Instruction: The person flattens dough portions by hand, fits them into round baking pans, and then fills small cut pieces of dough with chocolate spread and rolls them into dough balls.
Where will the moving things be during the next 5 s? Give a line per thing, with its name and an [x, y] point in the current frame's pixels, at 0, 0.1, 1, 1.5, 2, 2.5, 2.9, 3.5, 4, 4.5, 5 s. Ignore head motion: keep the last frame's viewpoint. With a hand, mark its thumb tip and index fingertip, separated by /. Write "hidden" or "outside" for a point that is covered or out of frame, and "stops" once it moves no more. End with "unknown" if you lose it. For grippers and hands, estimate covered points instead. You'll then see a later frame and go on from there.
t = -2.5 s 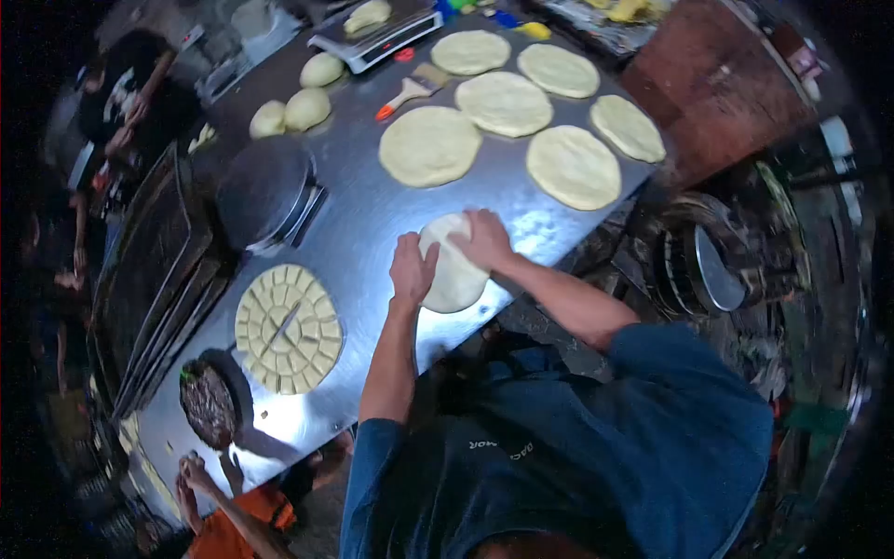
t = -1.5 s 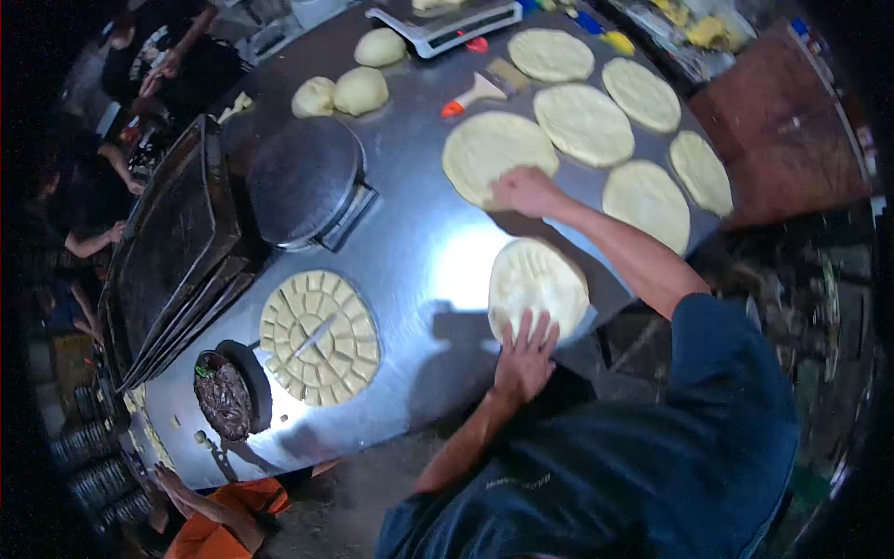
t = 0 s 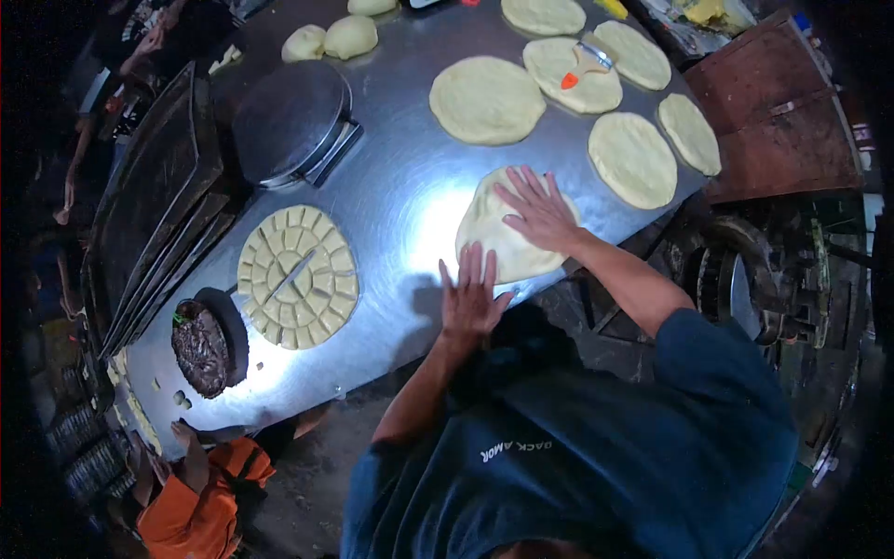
flattened dough round: [514, 226] [515, 228] [525, 217] [516, 213] [514, 215] [529, 217] [547, 191] [529, 220] [521, 219] [530, 224] [545, 126]
left hand: [511, 284]/[493, 250] [492, 291]/[489, 267] [539, 274]/[535, 248] [550, 292]/[547, 252] [551, 300]/[546, 264] [502, 197]/[484, 181] [514, 162]/[489, 159] [548, 315]/[550, 274] [546, 310]/[539, 275] [498, 194]/[480, 188] [486, 167]/[489, 146]
right hand: [508, 221]/[499, 183] [514, 215]/[509, 185] [545, 210]/[554, 215] [459, 178]/[470, 178] [456, 215]/[469, 215] [552, 137]/[563, 142] [585, 155]/[597, 148] [520, 196]/[514, 163] [438, 229]/[445, 186] [539, 159]/[547, 151] [589, 154]/[595, 146]

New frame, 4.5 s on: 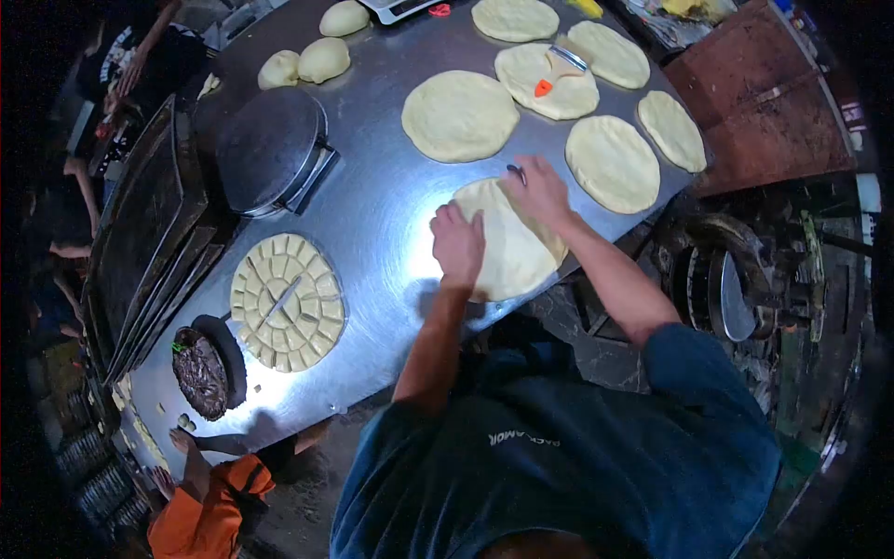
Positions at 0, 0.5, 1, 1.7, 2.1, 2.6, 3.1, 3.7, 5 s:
flattened dough round: [506, 240] [499, 140] [500, 235] [499, 235] [497, 245] [498, 238] [504, 247] [487, 99] [423, 48]
round metal pan with handle: [271, 151] [271, 151] [271, 151] [271, 151] [271, 151] [271, 151] [271, 151] [271, 151] [244, 131]
left hand: [472, 212]/[454, 208] [448, 194]/[450, 172] [525, 317]/[521, 276] [523, 323]/[514, 289] [495, 207]/[477, 172] [504, 326]/[506, 289] [463, 238]/[448, 218] [432, 54]/[421, 47] [401, 405]/[398, 399]
right hand: [510, 174]/[519, 166] [555, 169]/[562, 159] [472, 192]/[471, 162] [451, 249]/[451, 211] [497, 194]/[496, 166] [515, 302]/[505, 271] [507, 210]/[515, 187] [541, 46]/[551, 31] [275, 131]/[287, 106]

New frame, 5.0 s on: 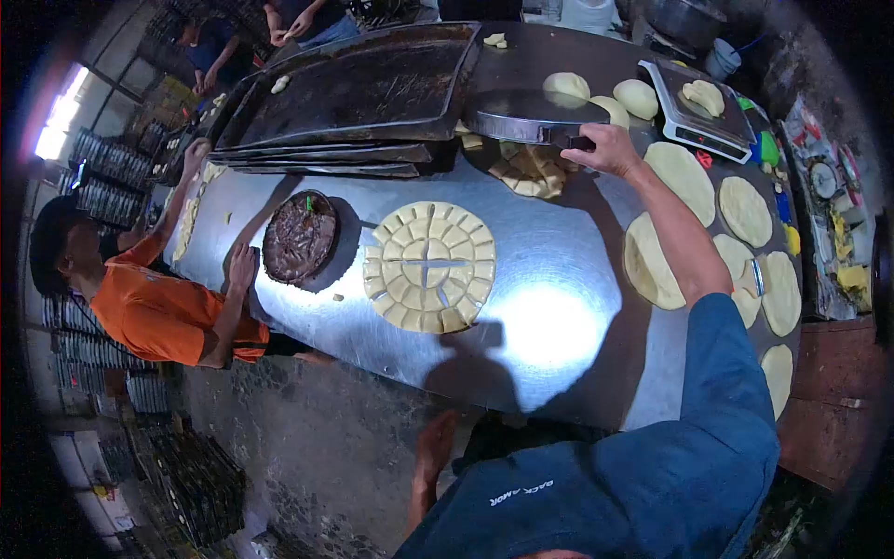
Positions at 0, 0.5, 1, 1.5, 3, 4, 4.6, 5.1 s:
round metal pan with handle: [534, 123] [617, 131] [589, 362] [593, 348] [592, 352] [583, 355] stops
flattened dough round: [775, 380] [775, 380] [775, 380] [775, 380] [775, 380] [807, 420] [736, 485] [641, 422]
left hand: [451, 421]/[450, 414] [470, 385]/[471, 375] [526, 339]/[524, 318] [506, 176]/[492, 163] [536, 297]/[533, 270] [740, 378]/[738, 364] [709, 388]/[717, 363] [575, 371]/[590, 335]
right hand: [564, 155]/[582, 144] [700, 143]/[691, 173] [664, 412]/[639, 424] [637, 298]/[635, 294] [582, 324]/[601, 304] [739, 387]/[735, 385] [728, 410]/[735, 398] [596, 342]/[627, 328]

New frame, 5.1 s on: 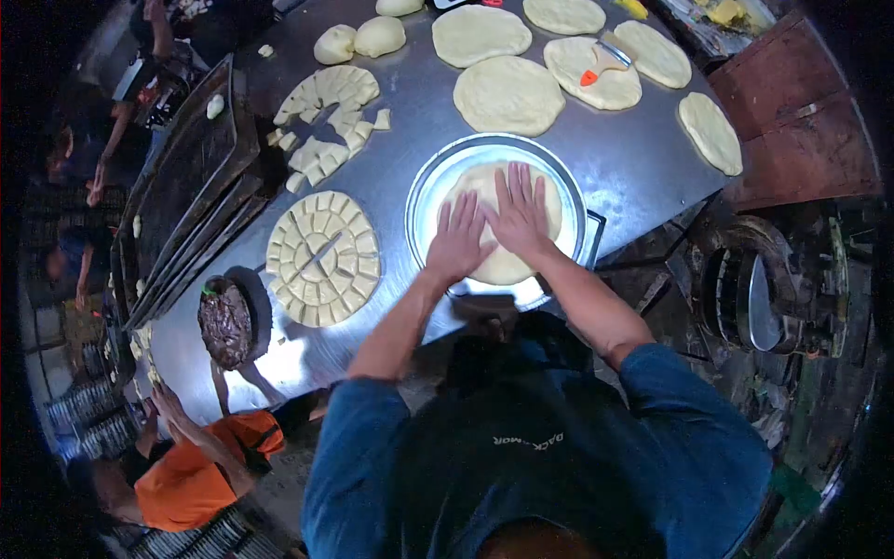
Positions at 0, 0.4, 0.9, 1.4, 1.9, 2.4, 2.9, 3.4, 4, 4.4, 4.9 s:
round metal pan with handle: [496, 224] [520, 262] [530, 261] [553, 255] [548, 250] [552, 240] [533, 236] [518, 266] [521, 257] [521, 258] [544, 268]
flattened dough round: [499, 224] [523, 252] [531, 254] [560, 252] [564, 248] [561, 232] [531, 225] [516, 262] [528, 243] [529, 250] [553, 258]
left hand: [494, 244]/[480, 205] [514, 255]/[505, 220] [516, 264]/[503, 229] [546, 256]/[544, 215] [548, 254]/[548, 216] [497, 188]/[488, 166] [454, 203]/[451, 185] [440, 291]/[419, 272] [514, 233]/[512, 194] [496, 267]/[476, 232] [542, 240]/[539, 200]
right hand: [490, 206]/[509, 174] [520, 233]/[528, 200] [540, 223]/[541, 196] [558, 200]/[571, 184] [568, 225]/[581, 199] [530, 207]/[531, 174] [474, 274]/[465, 248] [483, 249]/[480, 213] [522, 217]/[529, 185] [526, 199]/[522, 184] [551, 231]/[559, 195]

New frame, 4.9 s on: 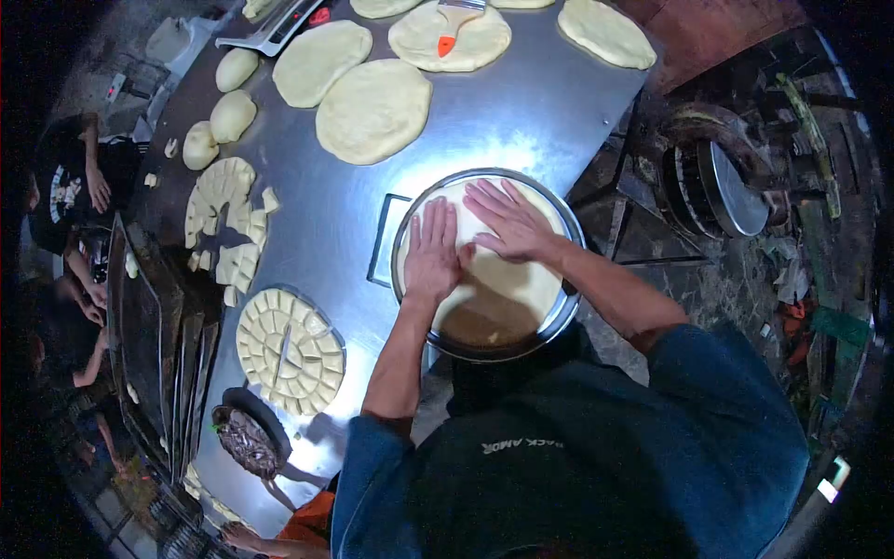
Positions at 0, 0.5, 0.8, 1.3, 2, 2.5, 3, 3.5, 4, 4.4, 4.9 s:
round metal pan with handle: [487, 264] [497, 256] [489, 235] [485, 241] [476, 245] [473, 238] [470, 260] [467, 264] [460, 256] [475, 256] [497, 247]
flattened dough round: [486, 261] [494, 255] [486, 235] [482, 246] [476, 245] [471, 238] [468, 260] [467, 263] [459, 255] [472, 256] [494, 248]
left hand: [469, 243]/[447, 205] [474, 235]/[458, 210] [397, 213]/[389, 192] [393, 229]/[388, 210] [457, 229]/[436, 196] [376, 203]/[364, 178] [378, 257]/[372, 235] [451, 241]/[432, 203] [433, 241]/[397, 215] [454, 248]/[420, 224] [406, 218]/[399, 199]
right hand: [473, 231]/[465, 188] [475, 220]/[471, 193] [454, 204]/[442, 169] [424, 257]/[405, 222] [463, 212]/[451, 182] [441, 209]/[433, 172] [421, 255]/[407, 213] [467, 242]/[464, 194] [455, 220]/[449, 180] [468, 227]/[465, 189] [467, 204]/[467, 164]

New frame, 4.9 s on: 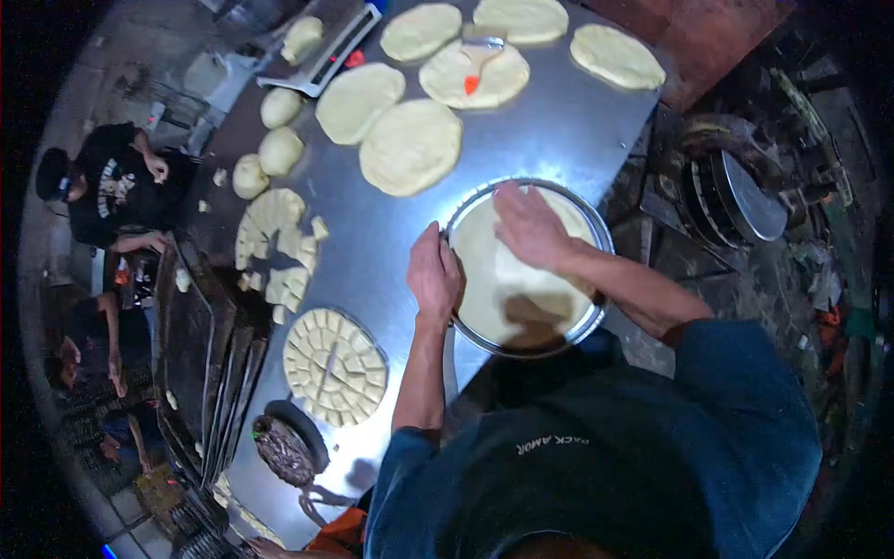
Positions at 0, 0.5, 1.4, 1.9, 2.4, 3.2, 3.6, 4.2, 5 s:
round metal pan with handle: [527, 267] [527, 253] [522, 253] [533, 253] [528, 271] [509, 269] [513, 277] [535, 268] [532, 233]
flattened dough round: [524, 268] [524, 255] [522, 255] [533, 255] [526, 271] [509, 268] [510, 276] [534, 268] [531, 233]
left hand: [444, 242]/[438, 226] [444, 240]/[439, 225] [498, 239]/[489, 213] [449, 248]/[440, 229] [493, 258]/[488, 228] [489, 248]/[464, 223] [488, 273]/[461, 249] [516, 251]/[495, 222] [456, 253]/[440, 234]
right hand: [498, 230]/[497, 194] [474, 303]/[459, 273] [519, 219]/[517, 190] [473, 282]/[463, 244] [507, 226]/[507, 194] [508, 242]/[507, 203] [508, 241]/[508, 206] [530, 234]/[532, 199] [473, 274]/[457, 244]

